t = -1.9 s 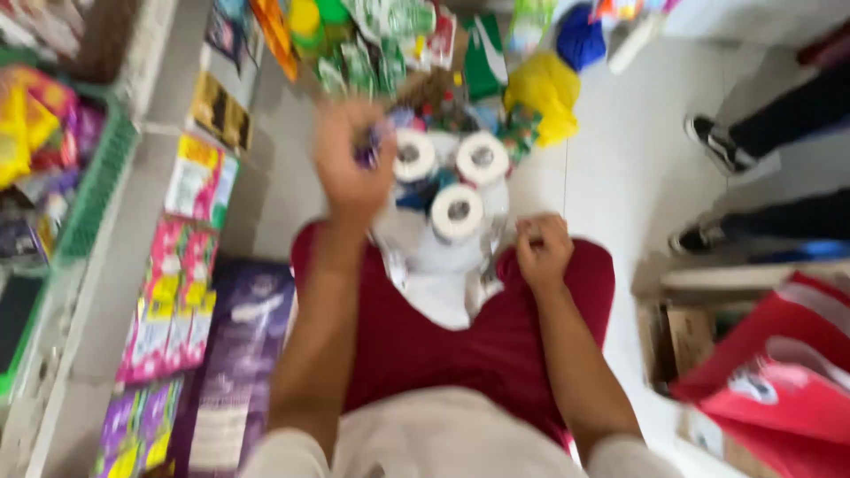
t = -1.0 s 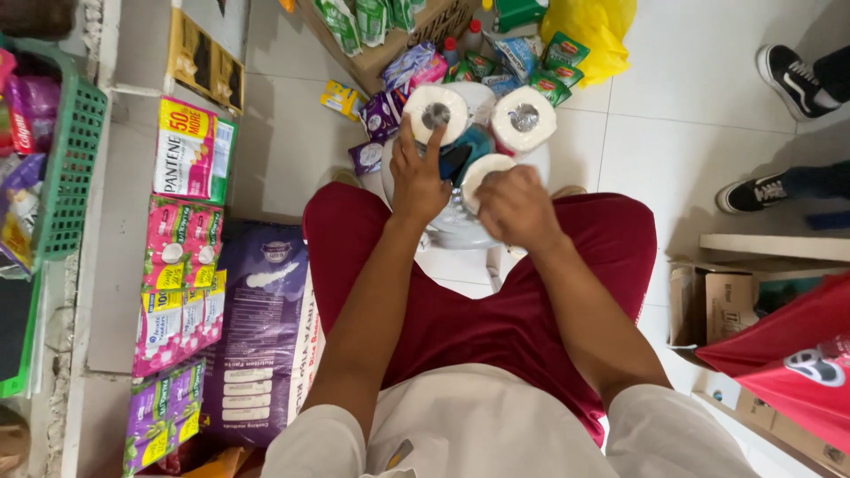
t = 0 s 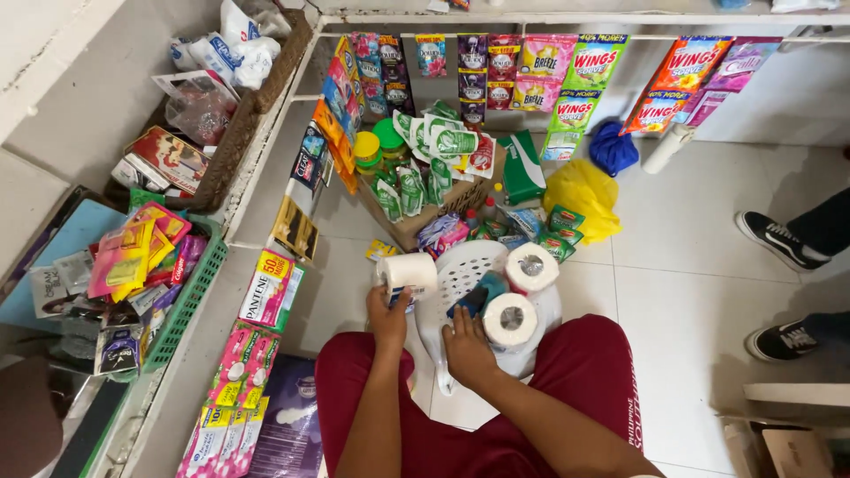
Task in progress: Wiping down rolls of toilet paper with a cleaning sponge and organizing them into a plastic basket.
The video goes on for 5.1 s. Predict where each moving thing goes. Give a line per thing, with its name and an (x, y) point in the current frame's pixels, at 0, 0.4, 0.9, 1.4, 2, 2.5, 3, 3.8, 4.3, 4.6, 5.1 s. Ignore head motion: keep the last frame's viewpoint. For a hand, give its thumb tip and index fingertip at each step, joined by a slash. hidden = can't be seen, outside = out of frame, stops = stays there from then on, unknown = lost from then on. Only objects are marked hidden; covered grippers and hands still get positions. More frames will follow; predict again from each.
white toilet paper roll with blue label: (408, 275) (408, 277) (406, 278) (402, 280) (415, 275) (519, 312) (512, 304) (503, 306) stops
teal, black and blue cleaning sponge: (475, 296) (475, 296) (458, 309) (457, 313) (475, 317) (543, 294) (531, 288) (521, 305) (524, 300) (504, 303) (532, 296)
left hand: (410, 290)/(391, 289) (406, 292)/(390, 289) (404, 292)/(389, 290) (400, 291)/(386, 291) (411, 283)/(400, 284) (505, 331)/(482, 288) (514, 329)/(478, 286) (509, 340)/(480, 282) (513, 340)/(485, 284) (517, 345)/(485, 286) (512, 333)/(480, 278)
right hand: (453, 345)/(449, 329) (441, 360)/(432, 346) (439, 368)/(438, 338) (442, 355)/(440, 326) (473, 338)/(478, 316) (516, 324)/(540, 280) (509, 315)/(527, 278) (505, 341)/(519, 300) (513, 329)/(520, 287) (494, 345)/(502, 295) (523, 324)/(533, 278)

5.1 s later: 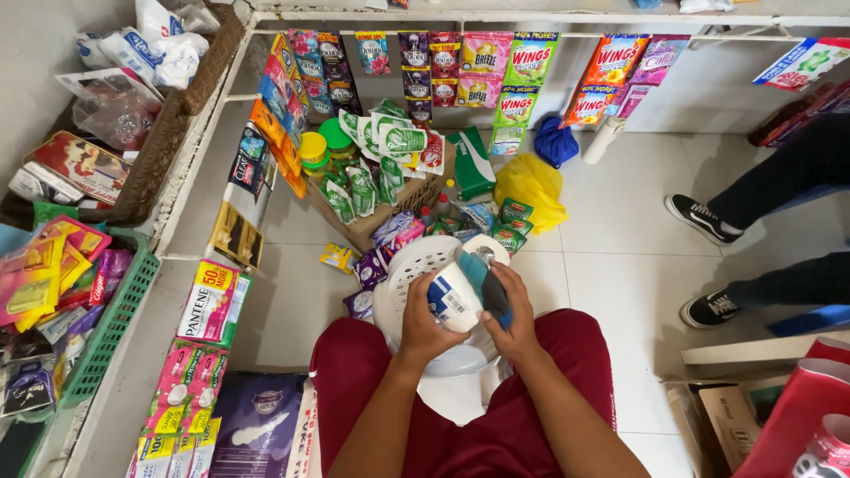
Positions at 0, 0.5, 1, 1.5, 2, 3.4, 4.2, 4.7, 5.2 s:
teal, black and blue cleaning sponge: (487, 287) (463, 297) (492, 284) (464, 295) (488, 287) (472, 289) (488, 286) stops
right hand: (480, 315)/(488, 269) (450, 344)/(454, 299) (489, 299)/(485, 271) (457, 339)/(458, 296) (483, 308)/(482, 273) (466, 320)/(474, 281) (482, 302)/(481, 273) (475, 309)/(479, 276) (473, 311)/(480, 275)

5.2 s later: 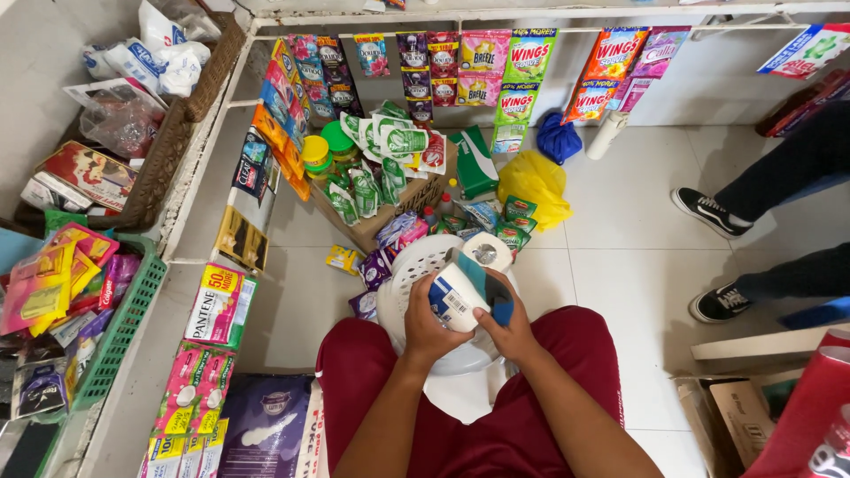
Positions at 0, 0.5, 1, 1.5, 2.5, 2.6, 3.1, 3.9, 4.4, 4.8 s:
teal, black and blue cleaning sponge: (490, 287) (490, 288) (491, 288) (491, 288) (467, 298) (462, 298) (486, 289) (487, 291) (466, 297) (471, 294)
right hand: (474, 311)/(480, 274) (474, 312)/(480, 275) (477, 314)/(480, 287) (475, 310)/(475, 289) (466, 333)/(464, 287) (464, 335)/(460, 292) (488, 307)/(478, 274) (475, 307)/(483, 272) (457, 322)/(465, 282) (469, 313)/(468, 283)

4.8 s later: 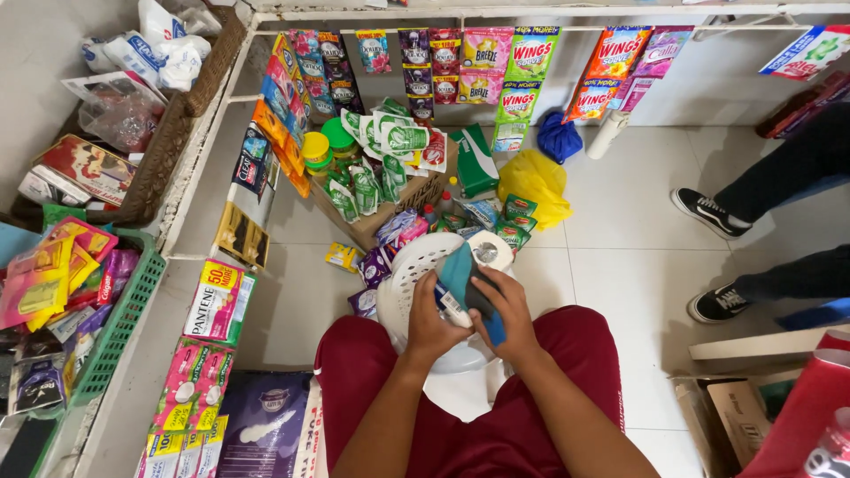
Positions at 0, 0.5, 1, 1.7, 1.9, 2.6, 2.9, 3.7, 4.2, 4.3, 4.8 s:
teal, black and blue cleaning sponge: (471, 291) (466, 290) (467, 293) (473, 300) (466, 301) (475, 293) (470, 297) (492, 289) (480, 292) (488, 287) (481, 291)
right hand: (470, 310)/(470, 280) (470, 309)/(467, 284) (463, 322)/(468, 283) (467, 327)/(468, 297) (462, 323)/(459, 288) (475, 307)/(476, 278) (473, 308)/(477, 283) (479, 299)/(480, 274) (475, 307)/(474, 282) (484, 297)/(482, 275) (477, 301)/(477, 279)

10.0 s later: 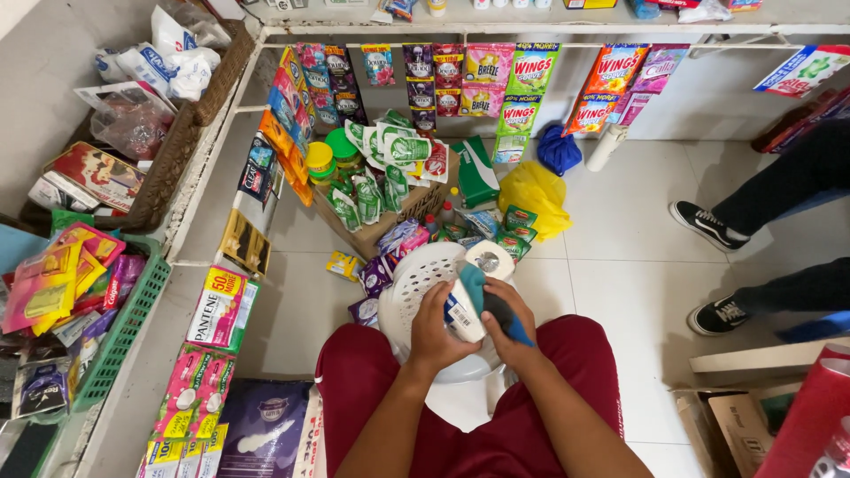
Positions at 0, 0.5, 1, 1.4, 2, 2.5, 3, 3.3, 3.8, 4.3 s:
white toilet paper roll with blue label: (464, 312) (465, 314) (503, 324) (520, 355) (437, 332) (446, 332) (456, 310) (473, 313) stops
teal, black and blue cleaning sponge: (493, 303) (493, 304) (542, 326) (571, 358) (477, 339) (483, 340) (482, 321) (514, 311) stops
left hand: (478, 333)/(451, 283) (482, 336)/(454, 286) (535, 353)/(494, 293) (533, 383)/(514, 318) (422, 331)/(443, 314) (429, 328)/(458, 312) (438, 307)/(467, 300) (452, 310)/(480, 304) (460, 315)/(472, 303) (462, 320)/(471, 303)
right hand: (485, 311)/(483, 289) (485, 313)/(482, 292) (529, 344)/(534, 314) (562, 371)/(557, 340) (476, 355)/(475, 323) (476, 357)/(476, 334) (478, 350)/(478, 321) (500, 328)/(508, 296) (507, 322)/(510, 299) (508, 323)/(510, 305)

